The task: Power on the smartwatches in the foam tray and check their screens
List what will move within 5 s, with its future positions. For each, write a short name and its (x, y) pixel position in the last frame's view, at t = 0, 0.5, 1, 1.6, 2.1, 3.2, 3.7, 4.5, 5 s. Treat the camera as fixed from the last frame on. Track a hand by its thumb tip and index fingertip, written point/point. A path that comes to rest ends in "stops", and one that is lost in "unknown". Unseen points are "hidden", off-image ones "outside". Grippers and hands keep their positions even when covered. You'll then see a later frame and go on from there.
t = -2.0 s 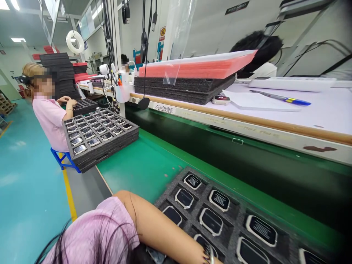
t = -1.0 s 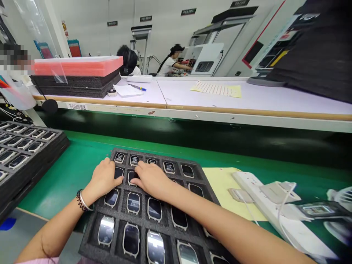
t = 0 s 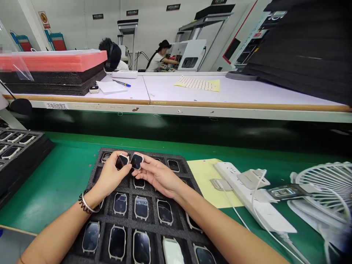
left hand: (130, 164)/(127, 156) (128, 166)/(127, 156) (130, 164)/(126, 155) (129, 165)/(126, 156) (128, 165)/(125, 155) (131, 166)/(128, 156) (131, 168)/(129, 157) (128, 155)/(123, 149) (132, 163)/(128, 154)
right hand: (137, 163)/(133, 156) (138, 168)/(133, 159) (142, 167)/(133, 157) (142, 170)/(133, 159) (143, 169)/(134, 158) (148, 167)/(138, 158) (146, 168)/(137, 157) (144, 156)/(138, 155) (142, 164)/(138, 155)

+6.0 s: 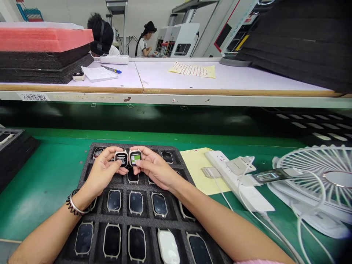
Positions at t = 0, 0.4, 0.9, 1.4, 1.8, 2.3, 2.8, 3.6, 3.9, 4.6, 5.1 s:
silver square smartwatch: (122, 159) (122, 159) (120, 158) (114, 158) (114, 159) (115, 160) (116, 160) (116, 160) (116, 161) (121, 157) (122, 160)
right hand: (134, 163)/(130, 150) (134, 160)/(131, 151) (138, 150)/(131, 151) (138, 151)/(131, 152) (137, 152)/(130, 153) (137, 152)/(130, 153) (136, 153)/(130, 153) (137, 153)/(130, 154) (136, 153)/(130, 154) (134, 157)/(131, 151) (135, 166)/(130, 152)

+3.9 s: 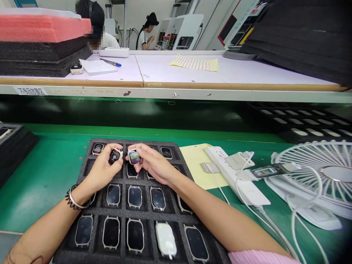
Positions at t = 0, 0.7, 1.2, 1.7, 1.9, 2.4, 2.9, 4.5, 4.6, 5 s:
silver square smartwatch: (115, 156) (120, 152) (121, 156) (121, 155) (121, 154) (122, 156) (121, 156) hidden (139, 184) (122, 126)
silver square smartwatch: (134, 155) (134, 153) (135, 154) (134, 154) (135, 154) (136, 154) (135, 155) hidden hidden (154, 124)
left hand: (123, 159)/(121, 148) (122, 150)/(119, 142) (122, 157)/(120, 148) (124, 158)/(120, 148) (125, 159)/(120, 148) (122, 155)/(121, 149) (123, 155)/(121, 149) unknown
right hand: (135, 148)/(129, 149) (134, 152)/(130, 147) (134, 161)/(129, 147) (134, 161)/(130, 148) (133, 161)/(130, 147) (132, 155)/(131, 149) (132, 160)/(130, 149) unknown

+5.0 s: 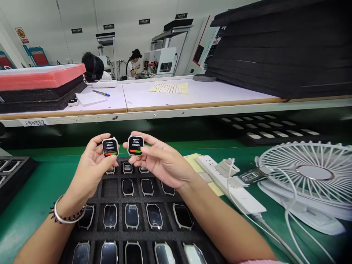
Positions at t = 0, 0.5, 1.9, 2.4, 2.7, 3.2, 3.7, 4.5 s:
silver square smartwatch: (110, 148) (114, 149) (111, 204) (104, 193) (103, 196) (104, 195) (110, 194) (109, 191)
silver square smartwatch: (135, 144) (133, 148) (131, 203) (124, 190) (123, 193) (122, 191) (126, 188) (125, 187)
left hand: (120, 154)/(110, 136) (113, 145)/(114, 139) (106, 195)/(115, 189) (110, 203)/(107, 181) (112, 205)/(106, 181) (112, 201)/(107, 182) (110, 195)/(109, 181) (110, 197)/(109, 178)
right hand: (139, 148)/(132, 134) (135, 147)/(130, 139) (135, 191)/(123, 193) (126, 201)/(118, 178) (126, 205)/(117, 180) (123, 202)/(117, 181) (122, 195)/(120, 179) (124, 194)/(119, 177)

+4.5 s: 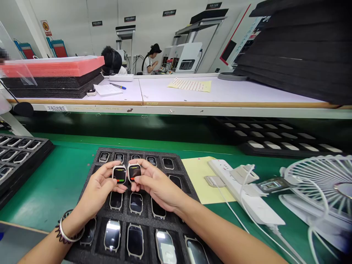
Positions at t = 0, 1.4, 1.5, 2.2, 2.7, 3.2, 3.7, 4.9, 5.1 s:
silver square smartwatch: (119, 175) (110, 32) (111, 21) outside (119, 137) (122, 157) stops
silver square smartwatch: (134, 173) (147, 25) (150, 15) outside (139, 138) (136, 157) (137, 158) (140, 158) (140, 156)
left hand: (120, 179)/(119, 164) (119, 62)/(109, 9) (123, 55)/outside (130, 32)/outside (127, 145)/(122, 123) (128, 161)/(124, 148) (126, 162)/(125, 152) (124, 158)/(122, 152) (123, 156)/(122, 151)
right hand: (134, 179)/(129, 165) (145, 51)/(142, 4) (149, 49)/outside (157, 18)/outside (141, 149)/(135, 125) (136, 158)/(132, 148) (137, 162)/(133, 151) (138, 159)/(136, 152) (139, 157)/(137, 150)

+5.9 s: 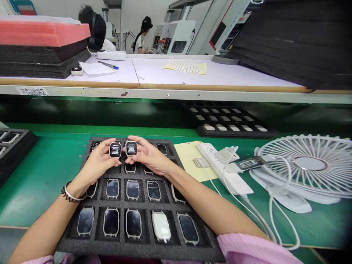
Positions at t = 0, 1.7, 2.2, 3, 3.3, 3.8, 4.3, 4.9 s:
silver square smartwatch: (115, 150) (92, 164) stops
silver square smartwatch: (131, 148) hidden hidden (118, 166) stops
silver square smartwatch: (130, 166) (130, 166) (135, 167) (114, 143) (115, 144) (115, 145) stops
silver square smartwatch: (162, 150) (162, 150) (162, 146) (132, 142) (132, 143) (132, 145) (133, 146) (132, 148)
left hand: (122, 158)/(117, 140) (131, 163)/(129, 160) (136, 170)/(134, 163) (121, 144)/(116, 138) (122, 146)/(116, 136) (121, 148)/(117, 137) (122, 148)/(118, 138) (123, 147)/(119, 139)
right hand: (131, 158)/(128, 138) (178, 143)/(175, 137) (160, 148)/(164, 146) (134, 144)/(129, 136) (136, 145)/(127, 136) (137, 147)/(126, 138) (138, 150)/(127, 139) (138, 151)/(126, 141)

